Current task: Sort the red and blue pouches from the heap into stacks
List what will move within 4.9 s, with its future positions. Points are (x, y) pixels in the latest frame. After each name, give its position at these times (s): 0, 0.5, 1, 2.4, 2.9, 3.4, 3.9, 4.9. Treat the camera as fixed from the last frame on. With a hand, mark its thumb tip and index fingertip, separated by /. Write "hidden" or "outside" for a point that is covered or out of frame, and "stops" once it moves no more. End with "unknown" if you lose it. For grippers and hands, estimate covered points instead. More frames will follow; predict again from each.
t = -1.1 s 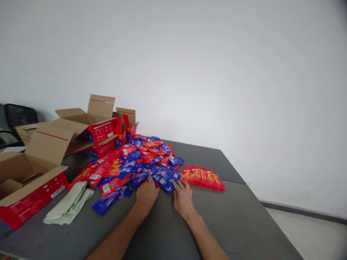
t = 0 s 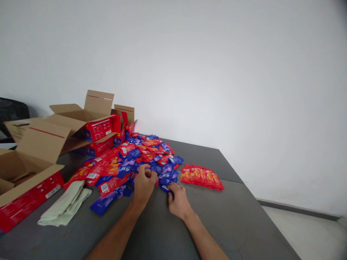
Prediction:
red pouch: (153, 178) (166, 183) (161, 188) (191, 173) (194, 174) (192, 173) hidden hidden
left hand: (153, 171)/(150, 167) (159, 170)/(159, 169) (160, 170)/(158, 178) (190, 176)/(189, 169) (192, 177)/(192, 175) (193, 180)/(195, 173) (184, 181)/(187, 174) (148, 179)/(152, 173)
right hand: (172, 195)/(167, 187) (171, 187)/(168, 188) (165, 195)/(165, 199) (200, 183)/(199, 174) (199, 183)/(199, 176) (199, 183)/(198, 176) (192, 183)/(190, 174) (177, 189)/(173, 180)

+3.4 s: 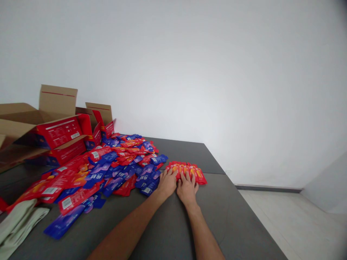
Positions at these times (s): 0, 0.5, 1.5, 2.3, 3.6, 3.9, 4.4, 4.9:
red pouch: (126, 186) (126, 186) (128, 182) (137, 178) (141, 197) (145, 191) (153, 178) (186, 169)
left hand: (175, 178)/(178, 171) (165, 181)/(168, 173) (124, 184)/(129, 176) (127, 180)/(130, 175) (140, 178)/(140, 185) (141, 178)/(140, 179) (155, 181)/(157, 180) (185, 177)/(186, 167)
right hand: (181, 181)/(181, 173) (173, 182)/(172, 173) (156, 191)/(152, 181) (150, 189)/(148, 183) (143, 206)/(145, 203) (147, 200)/(147, 198) (154, 197)/(156, 179) (188, 180)/(190, 170)

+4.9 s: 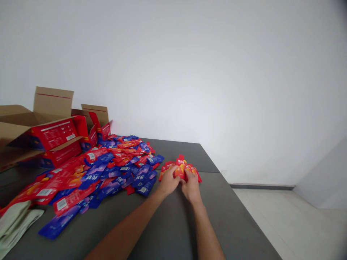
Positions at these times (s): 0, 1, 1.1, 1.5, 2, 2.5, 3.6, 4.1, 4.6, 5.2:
red pouch: (130, 189) (130, 189) (130, 189) hidden hidden hidden (138, 187) (141, 183) (153, 176) (176, 167)
left hand: (179, 175)/(180, 166) (182, 180)/(182, 172) (176, 181)/(177, 172) (143, 186)/(145, 182) (132, 190)/(126, 189) (123, 188)/(127, 185) (132, 175)/(132, 182) (138, 182)/(138, 186) (150, 188)/(147, 173) (177, 172)/(178, 166)
right hand: (183, 179)/(184, 169) (191, 181)/(190, 171) (189, 180)/(187, 171) (161, 185)/(157, 178) (148, 194)/(142, 184) (147, 196)/(141, 184) (143, 192)/(144, 197) (142, 191)/(143, 192) (154, 181)/(157, 179) (189, 178)/(190, 168)

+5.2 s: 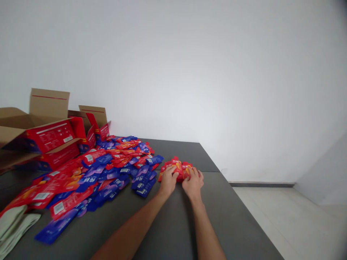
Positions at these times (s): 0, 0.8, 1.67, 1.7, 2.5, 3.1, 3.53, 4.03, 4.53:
red pouch: (70, 202) (70, 202) (70, 202) (70, 202) (66, 204) (115, 184) (141, 193) (140, 198) (134, 194)
left hand: (176, 173)/(178, 166) (181, 177)/(182, 172) (159, 183)/(161, 176) (157, 183)/(159, 176) (81, 195)/(85, 190) (107, 183)/(112, 180) (139, 179)/(139, 181) (139, 173)/(137, 182) (131, 170)/(130, 180)
right hand: (189, 178)/(189, 168) (188, 180)/(187, 172) (167, 181)/(167, 173) (165, 182)/(164, 173) (109, 196)/(103, 190) (125, 191)/(121, 187) (141, 187)/(142, 192) (140, 190)/(143, 195) (134, 200)/(135, 207)

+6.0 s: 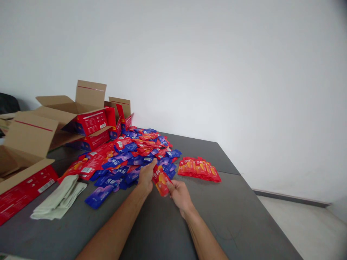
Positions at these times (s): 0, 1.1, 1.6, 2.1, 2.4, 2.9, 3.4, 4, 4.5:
red pouch: (161, 181) (195, 165) (196, 165) hidden hidden hidden hidden hidden hidden
red pouch: hidden hidden hidden hidden hidden hidden hidden (152, 163) (160, 170)
right hand: (168, 180)/(165, 190) (200, 172)/(199, 166) (200, 172)/(199, 170) (194, 173)/(193, 168) (178, 172)/(175, 168) (157, 168)/(155, 164) (158, 168)/(156, 164) (160, 167)/(154, 170) (162, 176)/(161, 174)

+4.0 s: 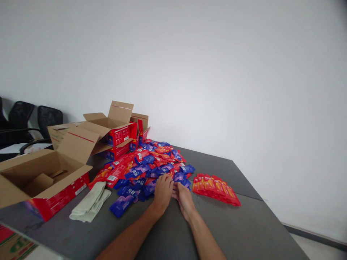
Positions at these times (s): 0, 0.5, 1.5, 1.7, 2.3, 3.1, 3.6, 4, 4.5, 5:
red pouch: (170, 177) (178, 185) (177, 200) (178, 203) (178, 203) (180, 201) (183, 197) (182, 198) (177, 185) (178, 186)
left hand: (172, 182)/(174, 182) (171, 185)/(175, 184) (178, 186)/(177, 192) (178, 186)/(177, 191) (179, 187)/(177, 194) (179, 189)/(179, 194) (182, 191)/(181, 195) (181, 190)/(179, 194) (180, 188)/(182, 181) (180, 189)/(183, 185)
right hand: (178, 182)/(172, 185) (181, 192)/(179, 189) (182, 190)/(178, 191) (182, 190)/(179, 192) (179, 191)/(178, 194) (185, 188)/(183, 193) (188, 187)/(186, 192) (185, 188)/(184, 194) (185, 189)/(182, 181) (183, 191)/(183, 179)

